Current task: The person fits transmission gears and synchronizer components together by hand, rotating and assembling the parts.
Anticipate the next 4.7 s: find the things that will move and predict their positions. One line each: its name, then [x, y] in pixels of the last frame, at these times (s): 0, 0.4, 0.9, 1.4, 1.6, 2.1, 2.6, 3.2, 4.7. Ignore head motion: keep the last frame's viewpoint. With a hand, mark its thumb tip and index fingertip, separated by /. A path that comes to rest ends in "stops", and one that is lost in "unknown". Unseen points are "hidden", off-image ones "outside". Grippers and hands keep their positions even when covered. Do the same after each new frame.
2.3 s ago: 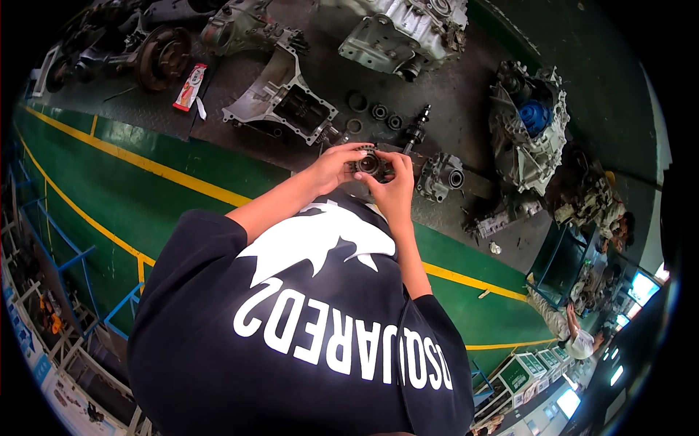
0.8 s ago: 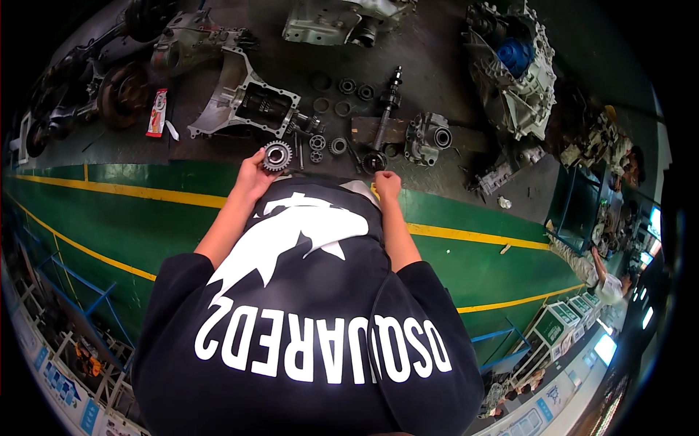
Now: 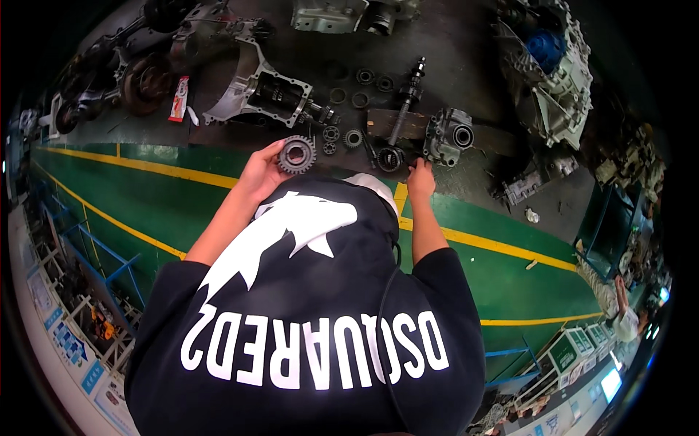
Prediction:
large toothed gear: [296, 155] [322, 151] [336, 152] [330, 155] [330, 157] [344, 167] [332, 165] [335, 175] [347, 163]
small dark sleeve ring: hidden [371, 160] [341, 153] [335, 156] [336, 157] [350, 169] [419, 175] [415, 161] [409, 151]
left hand: [281, 141]/[298, 139] [309, 137]/[324, 135] [324, 132]/[342, 133] [322, 135]/[340, 139] [322, 138]/[341, 142] [340, 149]/[357, 151] [321, 149]/[336, 150] [321, 161]/[334, 161] [344, 153]/[346, 158]
right hand: [412, 168]/[417, 163] [366, 169]/[372, 163] [336, 171]/[343, 144] [329, 175]/[335, 142] [327, 173]/[337, 143] [339, 181]/[354, 160] [418, 170]/[425, 170] [404, 159]/[408, 158] [354, 159]/[353, 159]

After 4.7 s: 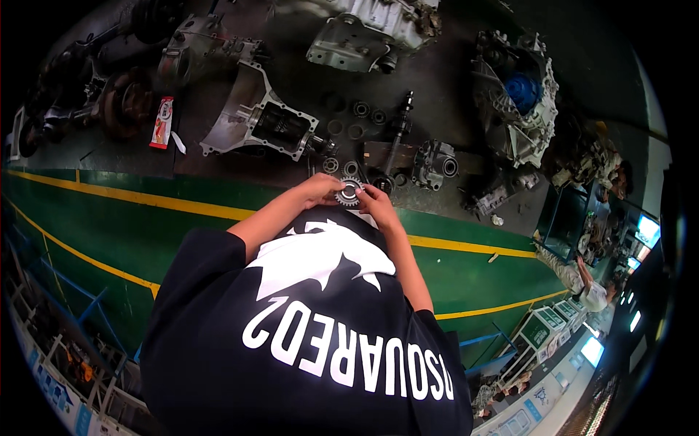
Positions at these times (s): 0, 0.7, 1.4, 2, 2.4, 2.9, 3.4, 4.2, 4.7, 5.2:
large toothed gear: [348, 193] [293, 191] [329, 166] [336, 175] [347, 176] [349, 178] [362, 177] [381, 167] [364, 162] [308, 178]
thin dark bearing ring: [335, 126] [335, 142] [334, 166] [341, 177] [355, 179] [355, 180] [370, 180] [391, 173] [374, 167] [356, 156]
left hand: [345, 185]/[346, 188] [290, 193]/[287, 190] [325, 172]/[330, 164] [330, 184]/[336, 172] [343, 190]/[350, 170] [348, 189]/[353, 173] [357, 189]/[364, 173] [377, 188]/[374, 155] [367, 180]/[358, 156] [315, 185]/[301, 176]
right hand: [357, 190]/[353, 189] [343, 137]/[335, 121] [330, 181]/[340, 155] [332, 190]/[343, 165] [347, 193]/[360, 169] [350, 197]/[359, 170] [364, 193]/[383, 166] [376, 186]/[398, 163] [364, 179]/[379, 159] [352, 161]/[358, 149]

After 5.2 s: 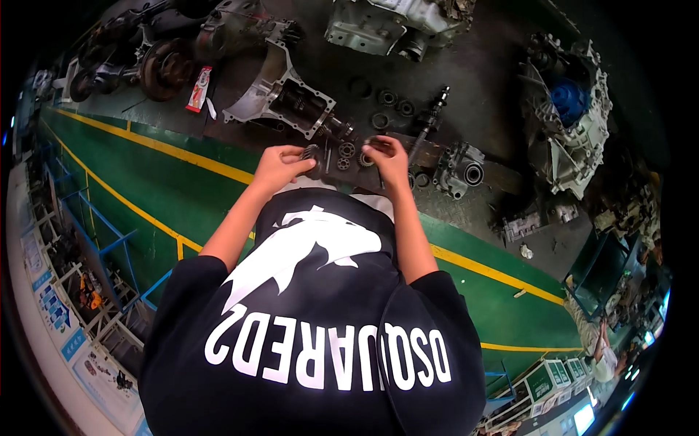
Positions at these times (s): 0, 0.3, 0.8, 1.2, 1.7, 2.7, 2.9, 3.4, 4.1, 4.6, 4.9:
large toothed gear: [311, 156] [299, 176] [349, 142] [344, 146] [349, 156] [317, 159] [309, 157] [319, 158] [313, 168] [339, 169] [333, 172]
thin dark bearing ring: [375, 146] [397, 130] [383, 121] stops
small splined hub gear: hidden [403, 183] [403, 183] [403, 183] [403, 183] [403, 183] [403, 183] [404, 181] [419, 180] [408, 181] [402, 182]
left hand: [314, 164]/[307, 154] [298, 175]/[293, 171] [348, 157]/[350, 136] [339, 150]/[339, 139] [340, 155]/[342, 147] [313, 157]/[314, 152] [305, 153]/[303, 147] [321, 161]/[314, 152] [310, 165]/[305, 161] [324, 166]/[330, 162] [326, 168]/[326, 168]
right hand: [366, 149]/[377, 138] [397, 139]/[398, 123] [374, 171]/[372, 150] [368, 171]/[374, 150] [355, 174]/[372, 150] [359, 169]/[362, 185] [357, 165]/[371, 164] [405, 184]/[414, 182] [424, 187]/[420, 187] [401, 193]/[407, 172] [396, 191]/[407, 175]

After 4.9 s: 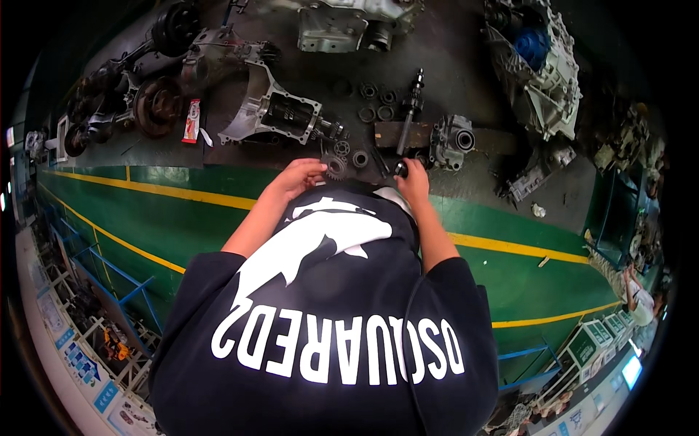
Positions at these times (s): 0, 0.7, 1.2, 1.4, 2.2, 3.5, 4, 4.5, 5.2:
large toothed gear: [332, 168] [350, 123] [343, 104] [346, 103] [350, 100] stops
small dark sleeve ring: [422, 163] [422, 163] [422, 163] [422, 163] [422, 163] [418, 165] [395, 168] [392, 163] [373, 148]
small splined hub gear: [401, 169] [396, 199] [396, 213] [400, 201] [368, 175] [337, 165] [378, 160] [383, 159] [371, 147]
left hand: [325, 167]/[325, 167] [355, 128]/[347, 122] [342, 107]/[343, 93] [343, 111]/[348, 93] [367, 157]/[380, 172] [332, 149]/[348, 161] [372, 141]/[388, 158] [381, 139]/[401, 155] [368, 130]/[386, 138]
right hand: [397, 180]/[403, 161] [394, 206]/[398, 188] [401, 210]/[400, 203] [404, 200]/[405, 193] [409, 183]/[411, 177] [413, 174]/[416, 167] [403, 164]/[399, 161] [380, 170]/[389, 146] [365, 160]/[371, 136]

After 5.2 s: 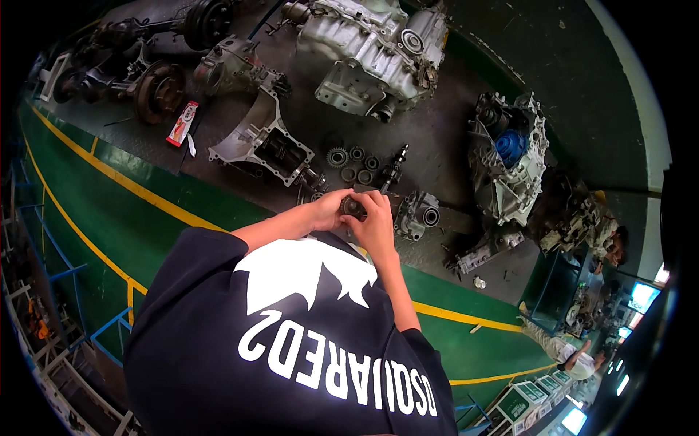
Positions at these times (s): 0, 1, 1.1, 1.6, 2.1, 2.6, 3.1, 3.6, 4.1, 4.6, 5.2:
small dark sleeve ring: [356, 209] [325, 224] [327, 226] [325, 238] hidden hidden hidden hidden hidden hidden hidden
small splined hub gear: [349, 206] [322, 230] [324, 233] [321, 241] [280, 225] [273, 237] [296, 233] [288, 219] [280, 217] [269, 218] [265, 220]
wide synchronizer ring: [364, 228] [364, 228] [364, 228] [364, 228] [364, 228] [364, 228] [367, 227] [369, 234] [380, 229] [368, 223] [368, 223]
left hand: [351, 190]/[366, 202] [323, 217]/[334, 231] [324, 219]/[335, 235] [322, 229]/[333, 246] [275, 213]/[289, 220] [266, 225]/[281, 230] [292, 220]/[306, 229] [283, 207]/[296, 216] [273, 205]/[288, 214] [262, 205]/[276, 214] [259, 207]/[274, 213]
right hand: [347, 218]/[358, 198] [314, 234]/[329, 221] [315, 235]/[329, 222] [311, 245]/[328, 233] [323, 227]/[333, 207] [325, 222]/[330, 206] [364, 241]/[364, 234] [360, 244]/[364, 239] [372, 236]/[375, 230] [363, 182]/[367, 170] [365, 165]/[375, 154]

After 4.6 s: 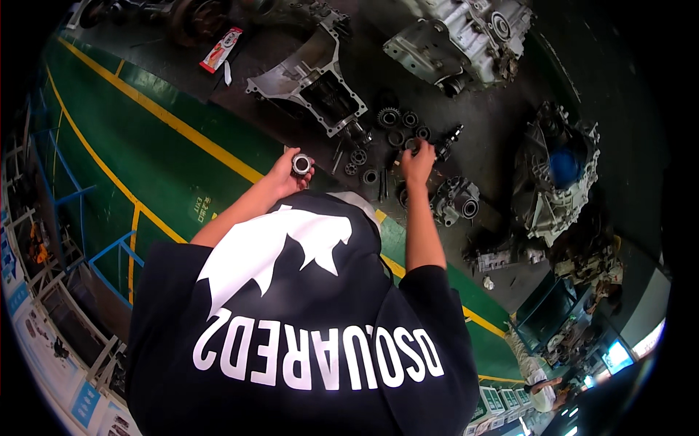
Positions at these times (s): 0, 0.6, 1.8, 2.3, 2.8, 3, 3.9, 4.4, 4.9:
small splined hub gear: [301, 165] [299, 168] [380, 200] [380, 207] [388, 191] [382, 186] [337, 169] [320, 163] [295, 162]
cylindrical roller bearing: [423, 132] [425, 131] [396, 196] [406, 212] [399, 201] [389, 192] [370, 198] [404, 166] hidden
left hand: [297, 149]/[311, 162] [295, 152]/[310, 162] [389, 175]/[403, 194] [381, 184]/[395, 195] [394, 166]/[416, 190] [394, 158]/[411, 191] [377, 163]/[388, 188] [335, 144]/[334, 163] [294, 139]/[307, 155]
right hand: [409, 149]/[417, 139] [415, 133]/[428, 123] [387, 208]/[409, 186] [388, 223]/[414, 201] [382, 211]/[418, 185] [377, 206]/[424, 178] [352, 204]/[390, 193] [384, 160]/[407, 158] [402, 135]/[419, 121]

